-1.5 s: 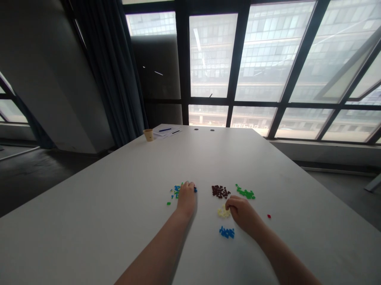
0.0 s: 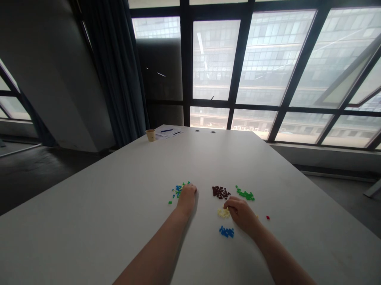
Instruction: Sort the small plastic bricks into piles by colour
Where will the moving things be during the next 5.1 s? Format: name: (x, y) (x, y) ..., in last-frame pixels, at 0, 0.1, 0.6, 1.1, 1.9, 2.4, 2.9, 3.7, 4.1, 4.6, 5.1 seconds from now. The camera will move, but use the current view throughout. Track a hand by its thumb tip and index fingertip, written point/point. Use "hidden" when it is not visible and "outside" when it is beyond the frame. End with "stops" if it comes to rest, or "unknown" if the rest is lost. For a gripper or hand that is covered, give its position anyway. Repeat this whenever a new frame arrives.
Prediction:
small blue brick: hidden hidden hidden (217, 198) (226, 208) (229, 224) hidden hidden hidden hidden hidden
left hand: (195, 191)/(198, 195) (195, 192)/(197, 195) (193, 193)/(199, 193) (217, 201)/(216, 192) (209, 199)/(215, 191) (192, 197)/(197, 199) (192, 196)/(195, 198) (221, 203)/(218, 196) (221, 204)/(219, 194) (222, 210)/(223, 197) (215, 196)/(213, 193)
right hand: (232, 208)/(225, 212) (232, 208)/(224, 212) (235, 207)/(226, 211) (227, 203)/(221, 197) (227, 209)/(225, 209) (233, 223)/(229, 225) (235, 202)/(229, 201) (228, 204)/(221, 202) (232, 202)/(225, 200) (228, 208)/(220, 204) (239, 194)/(236, 194)

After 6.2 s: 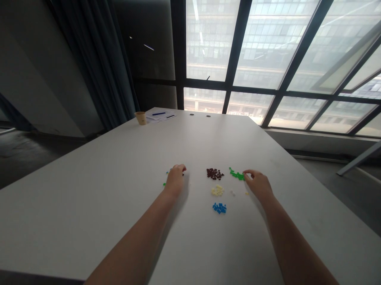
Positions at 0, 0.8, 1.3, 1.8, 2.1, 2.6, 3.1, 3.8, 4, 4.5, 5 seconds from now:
small green brick: hidden (211, 183) (231, 173) (248, 177) (248, 176) hidden hidden hidden hidden hidden hidden
left hand: (183, 174)/(189, 173) (213, 182)/(207, 180) (200, 180)/(202, 179) (190, 183)/(193, 185) (190, 183)/(193, 185) (212, 183)/(208, 180) (216, 185)/(216, 185) (214, 187)/(215, 186) (194, 177)/(197, 174) (181, 176)/(183, 175) (181, 176)/(182, 175)
right hand: (245, 174)/(243, 174) (216, 185)/(213, 184) (234, 173)/(231, 173) (250, 176)/(250, 176) (249, 175)/(249, 177) (240, 169)/(238, 172) (218, 185)/(214, 182) (218, 185)/(215, 186) (228, 185)/(225, 186) (227, 189)/(224, 189) (228, 191)/(224, 191)

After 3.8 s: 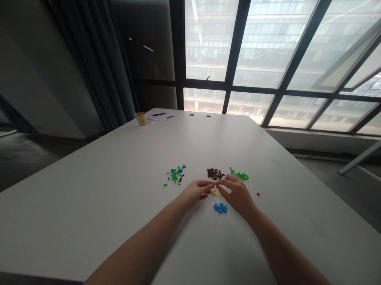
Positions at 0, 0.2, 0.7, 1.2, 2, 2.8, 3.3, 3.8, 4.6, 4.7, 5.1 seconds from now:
thin brown brick: (183, 176) hidden hidden hidden hidden (212, 184) (213, 184) (225, 179) hidden hidden hidden
small dark brown brick: (180, 180) (180, 180) (180, 180) (180, 180) (180, 180) (180, 180) (180, 180) hidden hidden hidden (211, 184)
left hand: (215, 187)/(216, 186) (195, 178)/(198, 174) (182, 177)/(184, 175) (182, 176)/(183, 175) (182, 174)/(182, 174) (212, 181)/(212, 188) (212, 182)/(212, 188) (190, 176)/(191, 177) (182, 177)/(186, 177) (183, 177)/(188, 176) (211, 184)/(211, 183)
right hand: (219, 185)/(216, 186) (229, 185)/(226, 186) (228, 189)/(225, 189) (229, 191)/(225, 191) (229, 192)/(226, 191) (216, 186)/(215, 183) (218, 186)/(216, 186) (229, 179)/(227, 181) (233, 173)/(233, 174) (236, 174)/(235, 175) (224, 181)/(221, 182)

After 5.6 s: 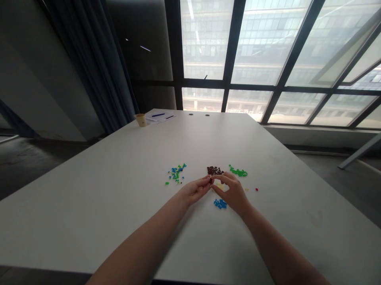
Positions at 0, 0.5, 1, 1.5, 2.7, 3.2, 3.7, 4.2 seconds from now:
small dark brown brick: (212, 181) (212, 182) (212, 175) (205, 171) hidden hidden hidden hidden
small green brick: hidden hidden hidden hidden hidden hidden (212, 177) (222, 172)
left hand: (208, 180)/(209, 175) (211, 181)/(210, 177) (183, 174)/(184, 170) (182, 174)/(185, 175) unknown
right hand: (214, 184)/(212, 178) (213, 185)/(211, 179) (214, 175)/(211, 173) (208, 171)/(206, 169) (234, 172)/(232, 174) (223, 177)/(219, 178) (215, 181)/(213, 177) (226, 173)/(224, 173)

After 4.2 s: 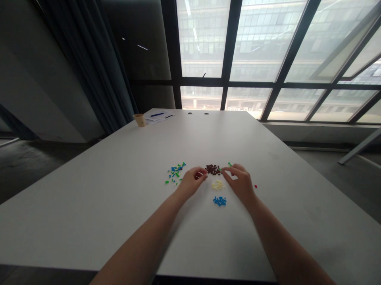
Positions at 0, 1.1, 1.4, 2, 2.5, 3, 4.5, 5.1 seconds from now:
small green brick: (221, 170) (248, 171) hidden hidden hidden hidden hidden hidden
left hand: (208, 176)/(207, 175) (182, 180)/(188, 179) (202, 176)/(201, 174) (212, 178)/(210, 174) (211, 178)/(210, 175) (210, 184)/(213, 183) (212, 188)/(216, 185) (209, 187)/(216, 183)
right hand: (225, 171)/(222, 170) (252, 172)/(249, 171) (246, 164)/(243, 161) (219, 178)/(213, 175) (218, 177)/(214, 175) (221, 181)/(218, 180) (224, 177)/(221, 178) (223, 177)/(221, 178)

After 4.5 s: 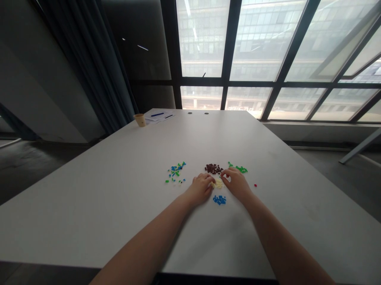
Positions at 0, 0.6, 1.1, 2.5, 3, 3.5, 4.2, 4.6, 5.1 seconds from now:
small green brick: hidden hidden hidden (216, 175) (249, 171) hidden hidden hidden hidden
small blue brick: hidden hidden hidden hidden hidden hidden (211, 177) (212, 178) (215, 183)
left hand: (211, 187)/(216, 184) (208, 186)/(216, 183) (213, 186)/(212, 184) (214, 175)/(214, 178) (185, 179)/(187, 178) (190, 175)/(194, 174) (213, 178)/(208, 169) (214, 178)/(210, 168) (209, 171)/(207, 168)
right hand: (224, 176)/(221, 177) (223, 177)/(221, 178) (224, 175)/(221, 175) (218, 175)/(217, 175) (252, 171)/(251, 171) (247, 163)/(244, 161) (213, 178)/(210, 173) (214, 179)/(210, 173) (217, 183)/(214, 183)

